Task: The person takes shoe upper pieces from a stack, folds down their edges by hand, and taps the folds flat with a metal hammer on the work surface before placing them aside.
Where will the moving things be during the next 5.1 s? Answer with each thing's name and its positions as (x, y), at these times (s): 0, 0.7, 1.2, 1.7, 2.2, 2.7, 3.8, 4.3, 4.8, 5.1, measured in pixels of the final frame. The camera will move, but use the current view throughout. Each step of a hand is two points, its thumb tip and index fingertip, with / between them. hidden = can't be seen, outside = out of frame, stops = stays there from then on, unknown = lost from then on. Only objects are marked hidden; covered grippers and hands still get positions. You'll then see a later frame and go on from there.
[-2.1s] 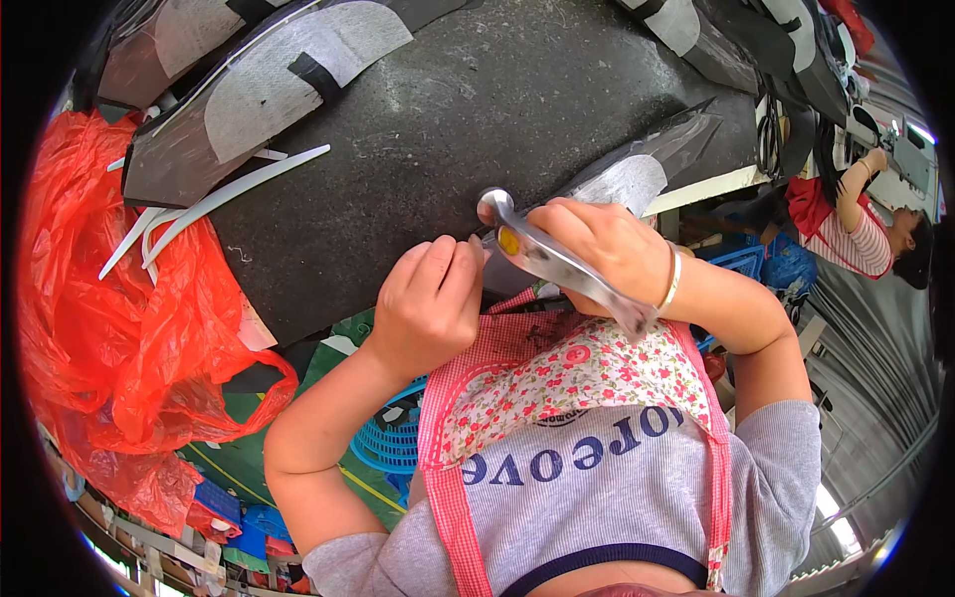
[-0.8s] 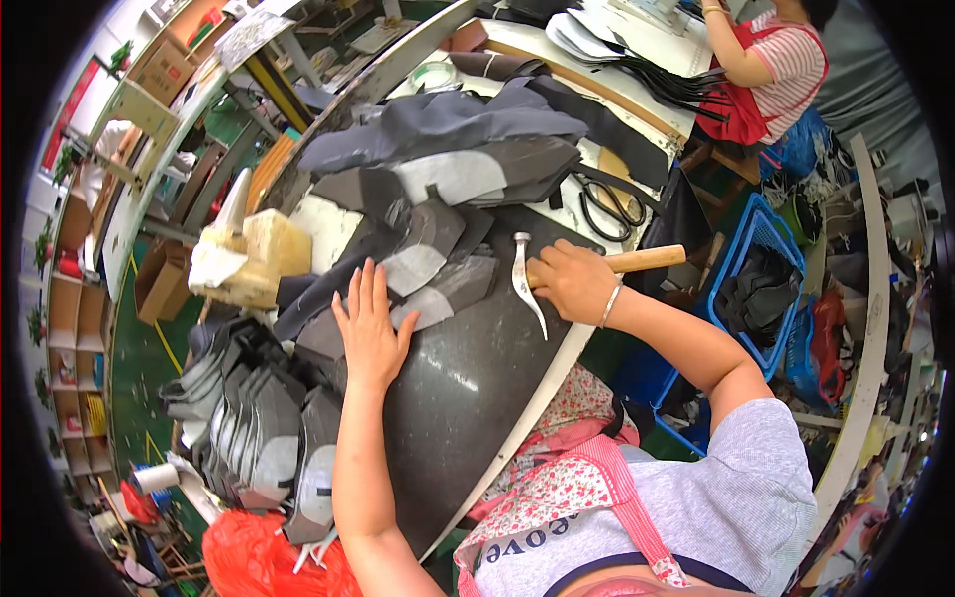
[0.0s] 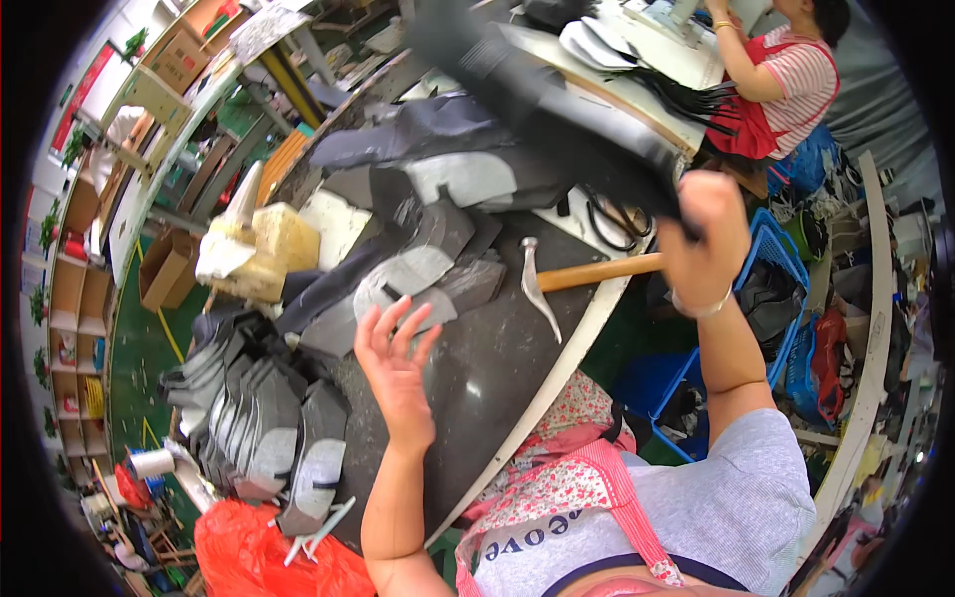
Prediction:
metal hammer with wooden handle: (560, 279) (568, 267) (587, 247) (561, 312) (548, 337) (547, 351) (599, 205) (584, 239) stops
dark shoe upper with white patch: (567, 127) (494, 421) (515, 401) (526, 391) (528, 386) (532, 387) (383, 296) stops
dark shoe upper with white patch: (318, 475) (318, 475) (318, 475) (318, 475) (318, 475) (318, 475) (318, 475) (321, 460) (389, 465) (528, 443)
left hand: (378, 367)/(381, 305) (422, 477)/(393, 481) (513, 350)/(504, 331) (513, 363)/(515, 339) (514, 365)/(508, 351) (532, 387)/(512, 361) (483, 475)/(460, 475) (309, 481)/(279, 484) (410, 477)/(382, 482) (482, 467)/(462, 470)
right hand: (657, 207)/(670, 200) (567, 303)/(558, 276) (579, 259)/(573, 236) (545, 336)/(535, 315) (542, 349)/(532, 337) (544, 354)/(530, 340) (595, 211)/(599, 195) (472, 330)/(462, 318) (377, 429)/(361, 423) (537, 412)/(525, 378)

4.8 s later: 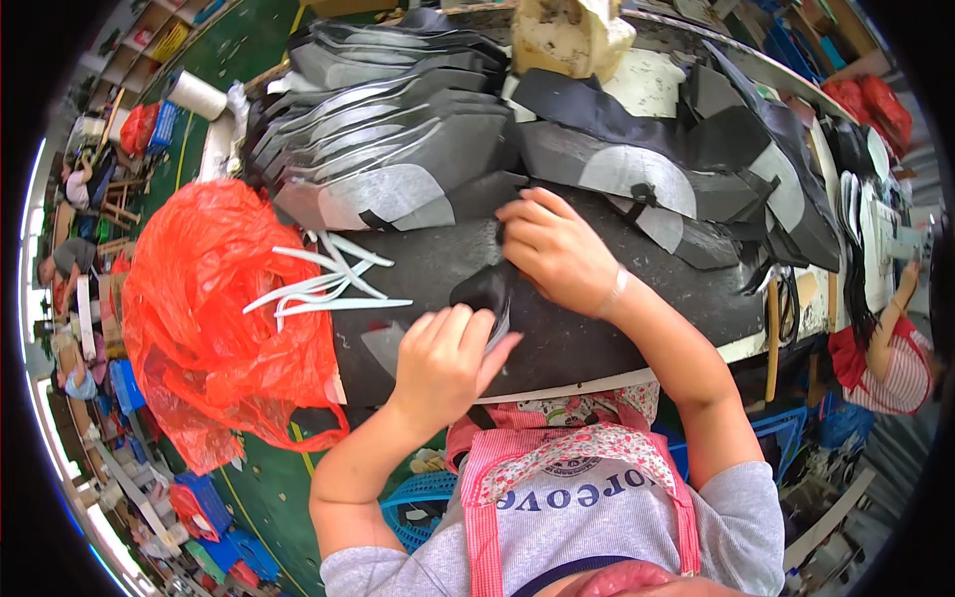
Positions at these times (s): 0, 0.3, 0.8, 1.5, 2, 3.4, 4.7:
metal hammer with wooden handle: (773, 306) (773, 306) (769, 284) (738, 331) (734, 327) (704, 343) (656, 363)
dark shoe upper with white patch: (470, 310) (596, 395) (634, 367) (635, 369) (637, 369) (628, 365) (637, 359)
left hand: (512, 344)/(487, 326) (565, 387)/(543, 374) (666, 332)/(673, 307) (683, 320)/(694, 307) (679, 322)/(688, 309) (641, 343)/(645, 327) (610, 350)/(618, 339)
right hand: (523, 272)/(518, 253) (650, 381)/(662, 348) (754, 293)/(767, 287) (713, 343)/(725, 329) (708, 338)/(718, 329) (684, 356)/(689, 342) (645, 381)/(659, 355)

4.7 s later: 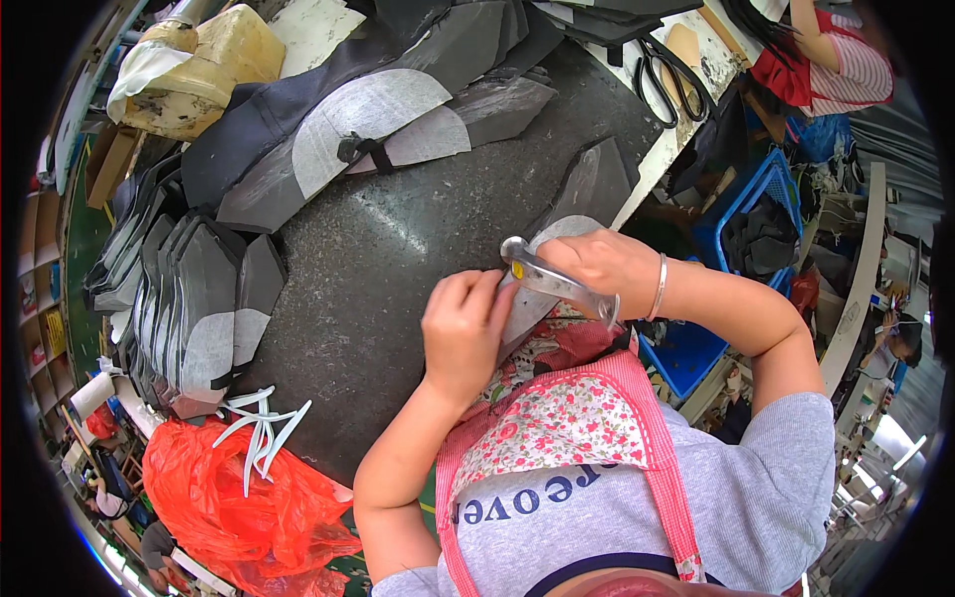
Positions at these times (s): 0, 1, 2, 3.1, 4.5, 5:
metal hammer with wooden handle: (549, 281) (519, 322) (499, 338) (521, 283) (636, 254) (618, 268)
dark shoe upper with white patch: (549, 261) (553, 256) (542, 263) (565, 244) (392, 130) (392, 130)
left hand: (502, 291)/(499, 277) (467, 328)/(467, 316) (454, 348)/(446, 336) (501, 339)/(477, 311) outside (257, 557)/(221, 558)
right hand: (564, 292)/(554, 259) (538, 332)/(525, 300) (512, 353)/(499, 319) (526, 301)/(517, 268) (613, 252)/(627, 224) (588, 265)/(602, 245)

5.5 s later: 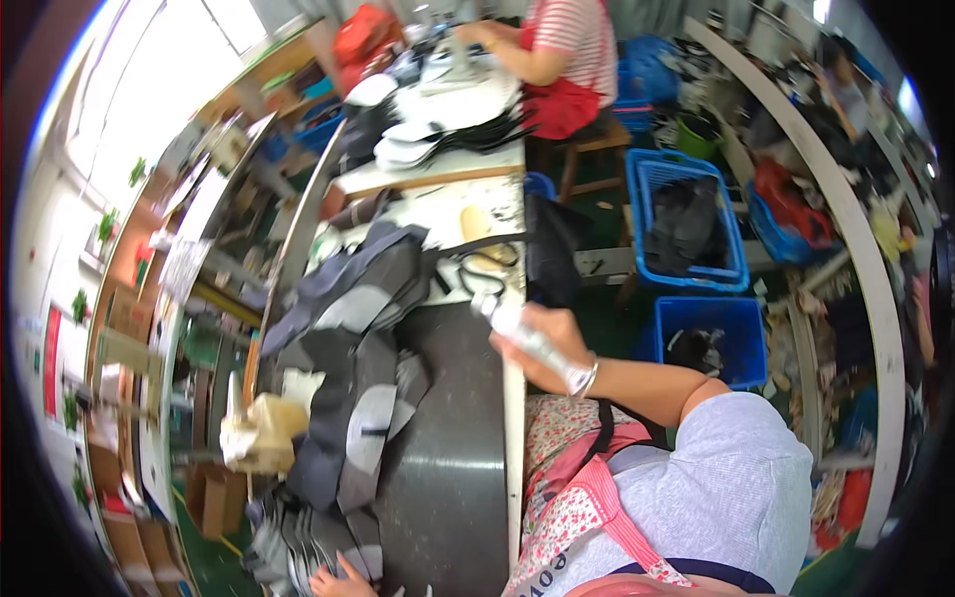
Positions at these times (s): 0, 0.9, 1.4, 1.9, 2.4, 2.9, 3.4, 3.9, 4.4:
metal hammer with wooden handle: (525, 337) hidden hidden (480, 391) (497, 366) (507, 335) (491, 380) (511, 357) (505, 353)
dark shoe upper with white patch: (346, 564) hidden hidden (495, 476) (525, 461) (515, 440) (495, 454) (509, 447) (516, 437)
left hand: (340, 556)/(326, 569) (338, 551)/(329, 554) (394, 538)/(388, 544) (476, 510)/(468, 526) (494, 440)/(473, 439) (495, 395)/(482, 382) (477, 408)/(470, 391) (490, 399)/(481, 380) (493, 405)/(488, 383)
right hand: (506, 345)/(509, 326) (347, 547)/(309, 527) (392, 579)/(375, 564) (485, 408)/(473, 397) (503, 388)/(498, 356) (498, 348)/(499, 328) (507, 384)/(514, 376) (505, 374)/(500, 358) (500, 372)/(495, 355)

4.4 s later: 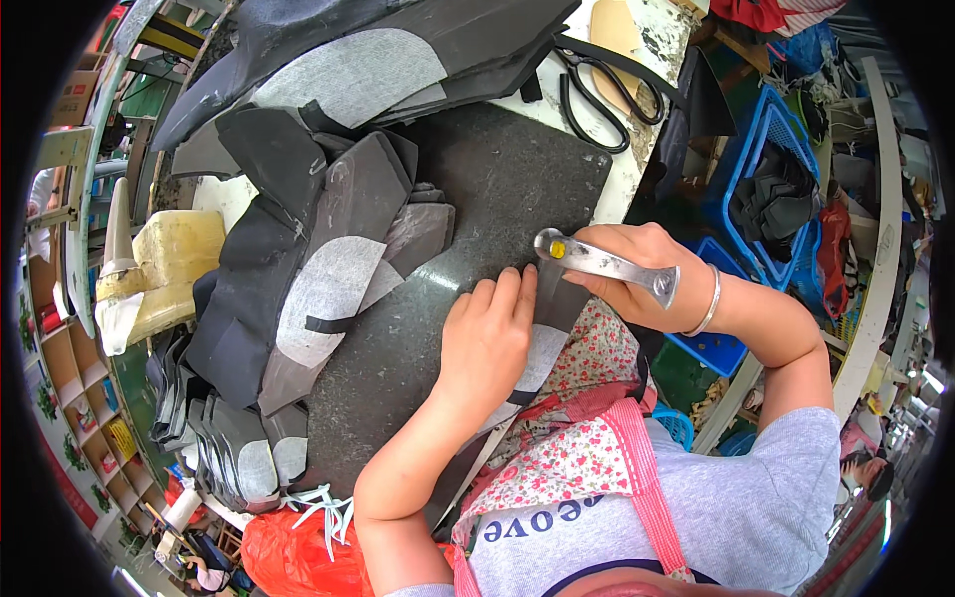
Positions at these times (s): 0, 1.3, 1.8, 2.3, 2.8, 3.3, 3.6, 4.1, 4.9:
metal hammer with wooden handle: (594, 261) (579, 289) (574, 300) (561, 322) (555, 330) (542, 351) (531, 376) (521, 393) (505, 418)
dark shoe upper with white patch: (534, 363) (539, 356) (533, 357) (524, 368) (524, 367) (514, 383) (521, 386) (513, 383) (512, 368)
left hand: (522, 305)/(530, 272) (524, 321)/(518, 300) (513, 339)/(506, 325) (503, 358)/(494, 344) (500, 369)/(491, 360) (490, 380)/(481, 368) (489, 388)/(480, 377) (475, 411)/(472, 403) (449, 428)/(440, 421)
right hand: (574, 288)/(575, 252) (572, 304)/(564, 284) (571, 321)/(557, 296) (567, 350)/(547, 320) (549, 353)/(532, 330) (548, 372)/(521, 350) (541, 384)/(514, 363) (530, 405)/(505, 380) (515, 430)/(488, 404)

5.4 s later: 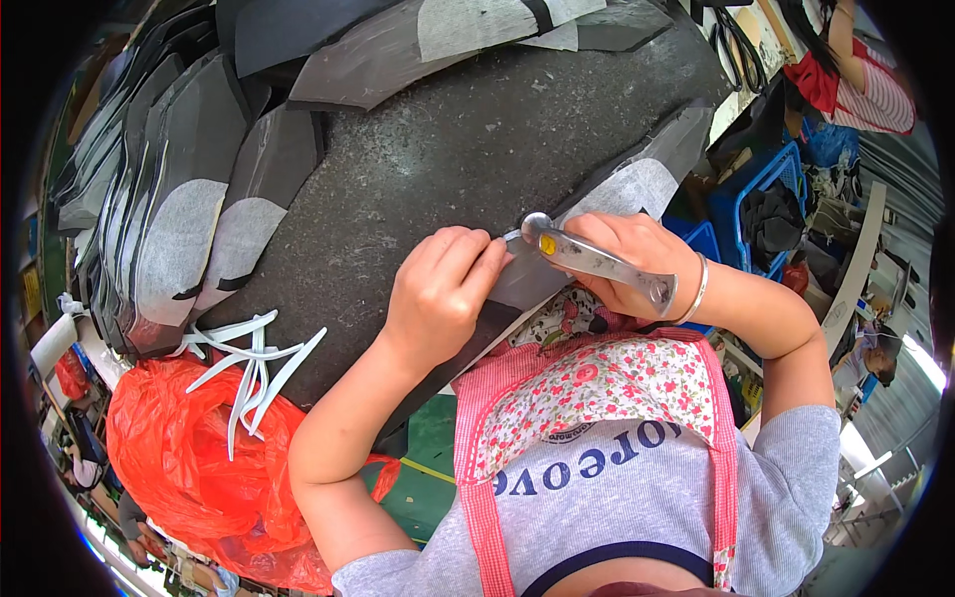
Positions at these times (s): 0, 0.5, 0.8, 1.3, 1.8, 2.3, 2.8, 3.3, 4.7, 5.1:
metal hammer with wooden handle: (583, 257) (565, 266) (567, 264) (568, 275) (715, 164) (814, 157) (665, 119) (248, 309) (705, 132) (698, 117)
dark shoe upper with white patch: (622, 197) (623, 199) (624, 199) (627, 194) (620, 189) outside (503, 18) stops
dark shoe upper with white patch: (178, 246) (178, 246) (178, 246) (178, 246) (178, 246) (178, 246) (183, 255) (187, 314) (642, 185) (645, 181)
left hand: (497, 263)/(499, 246) (487, 260)/(479, 240) (489, 265)/(484, 249) (493, 300)/(491, 268) (612, 246)/(616, 185) (544, 7)/outside (205, 216)/(167, 239) (188, 328)/(189, 293) (625, 137)/(635, 108) (623, 138)/(632, 113)
right hand: (577, 278)/(568, 236) (574, 285)/(554, 239) (576, 287)/(555, 239) (560, 288)/(546, 244) (681, 174)/(676, 148) (811, 149)/(789, 138) (570, 153)/(591, 128) (247, 326)/(238, 306) (689, 144)/(693, 117) (680, 135)/(675, 110)

